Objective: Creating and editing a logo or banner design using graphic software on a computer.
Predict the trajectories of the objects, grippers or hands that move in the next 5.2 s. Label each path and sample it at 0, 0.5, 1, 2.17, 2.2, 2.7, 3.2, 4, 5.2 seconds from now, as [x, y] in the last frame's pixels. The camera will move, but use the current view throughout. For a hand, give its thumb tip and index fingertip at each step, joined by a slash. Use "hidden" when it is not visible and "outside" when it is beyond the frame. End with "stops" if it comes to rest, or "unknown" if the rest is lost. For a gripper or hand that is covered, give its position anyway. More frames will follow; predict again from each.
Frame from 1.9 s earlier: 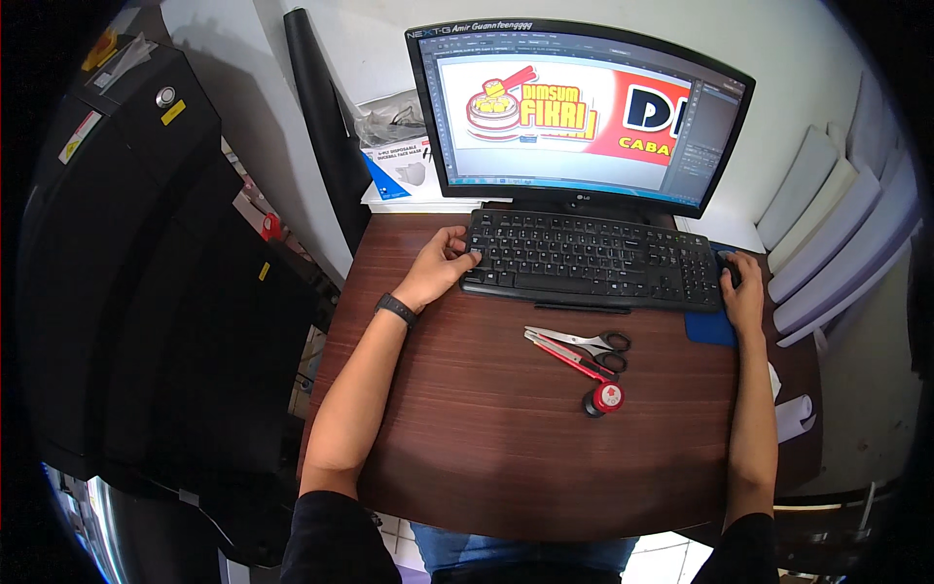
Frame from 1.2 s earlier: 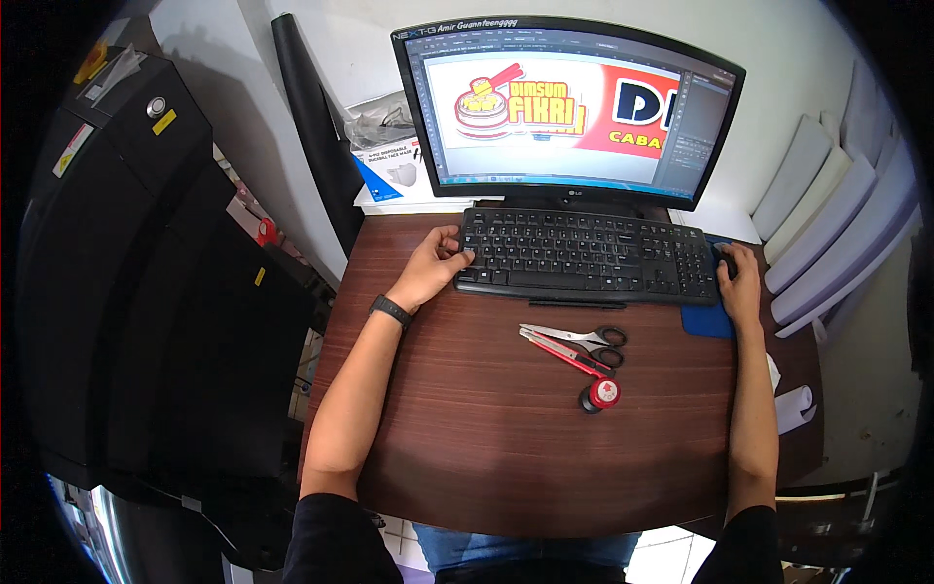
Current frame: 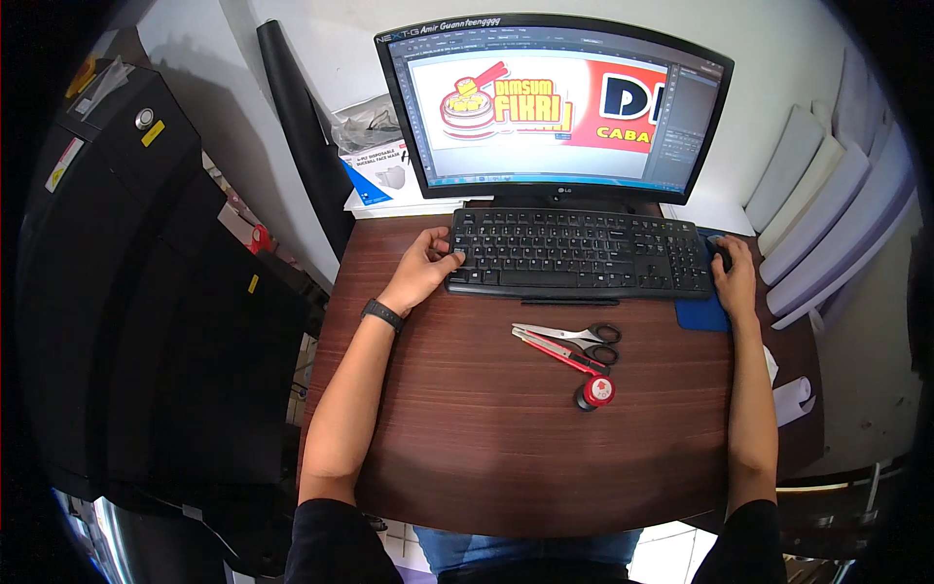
left hand: [463, 256]/[449, 232] [461, 255]/[447, 232] [461, 256]/[448, 232] [457, 256]/[444, 230] [457, 256]/[444, 230] [456, 256]/[443, 232] [454, 255]/[443, 231] [451, 252]/[439, 231] [475, 300]/[472, 266]

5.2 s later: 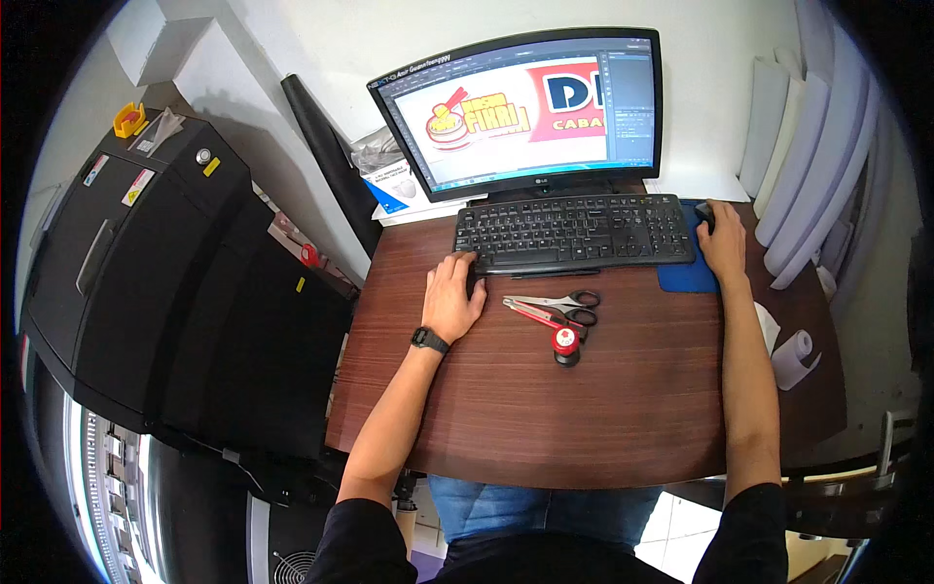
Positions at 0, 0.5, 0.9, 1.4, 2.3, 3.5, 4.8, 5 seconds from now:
left hand: [479, 282]/[473, 253] [481, 282]/[473, 252] [482, 282]/[476, 254] [518, 287]/[512, 256] [514, 285]/[502, 247] [637, 269]/[630, 247] [491, 266]/[476, 244] [495, 266]/[479, 239]

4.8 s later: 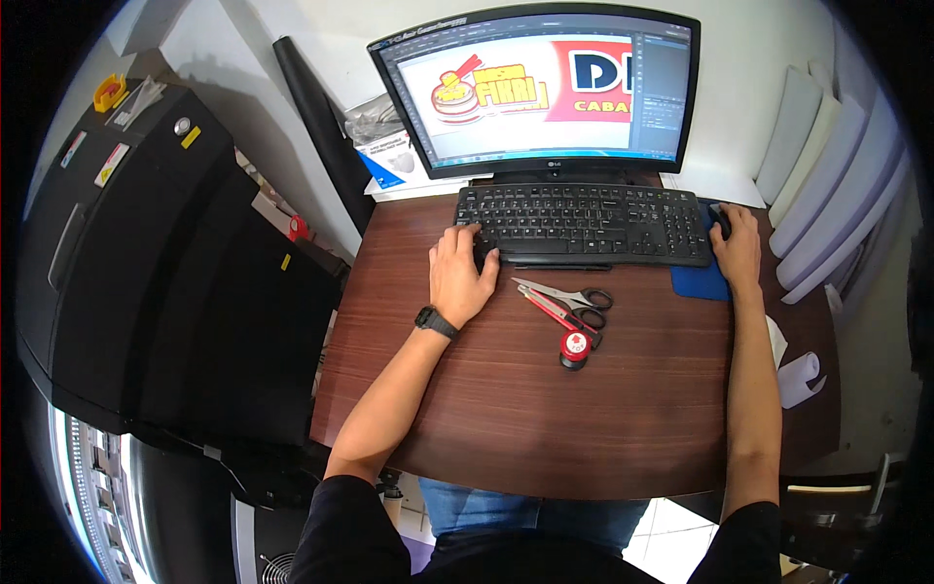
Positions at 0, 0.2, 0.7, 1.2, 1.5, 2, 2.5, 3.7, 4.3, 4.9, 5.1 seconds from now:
left hand: [494, 252]/[480, 228] [498, 253]/[483, 223] [536, 260]/[514, 212] [480, 251]/[459, 223] [480, 257]/[458, 224] [483, 259]/[460, 223] [481, 259]/[460, 225] [493, 275]/[482, 243] [502, 280]/[487, 241] stops

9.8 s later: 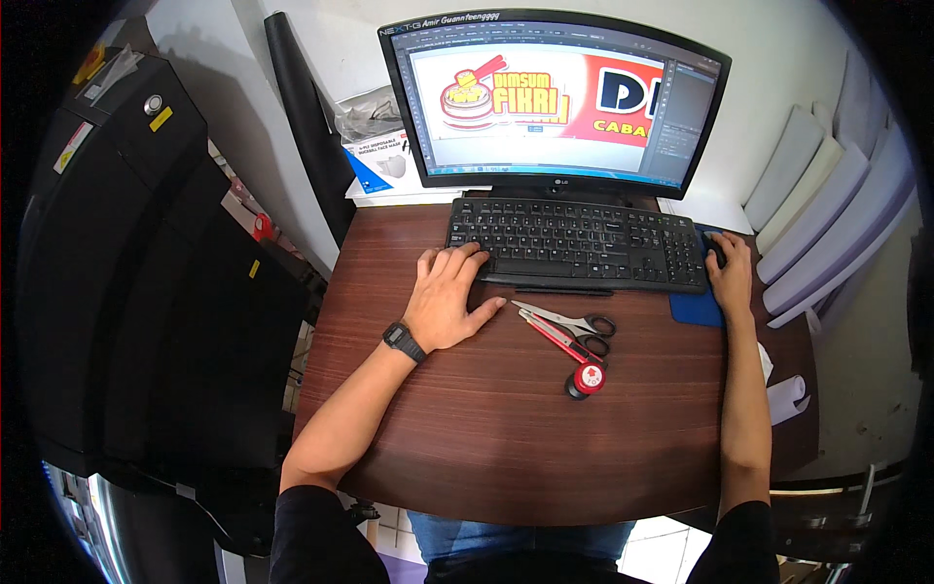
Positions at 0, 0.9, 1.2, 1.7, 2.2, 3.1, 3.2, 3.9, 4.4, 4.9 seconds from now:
left hand: [497, 301]/[483, 253] [498, 301]/[483, 253] [497, 301]/[483, 253] [495, 301]/[482, 252] [488, 294]/[477, 247] [479, 273]/[454, 242] [478, 272]/[454, 243] [476, 268]/[447, 241] [487, 280]/[456, 247] [488, 282]/[456, 246]

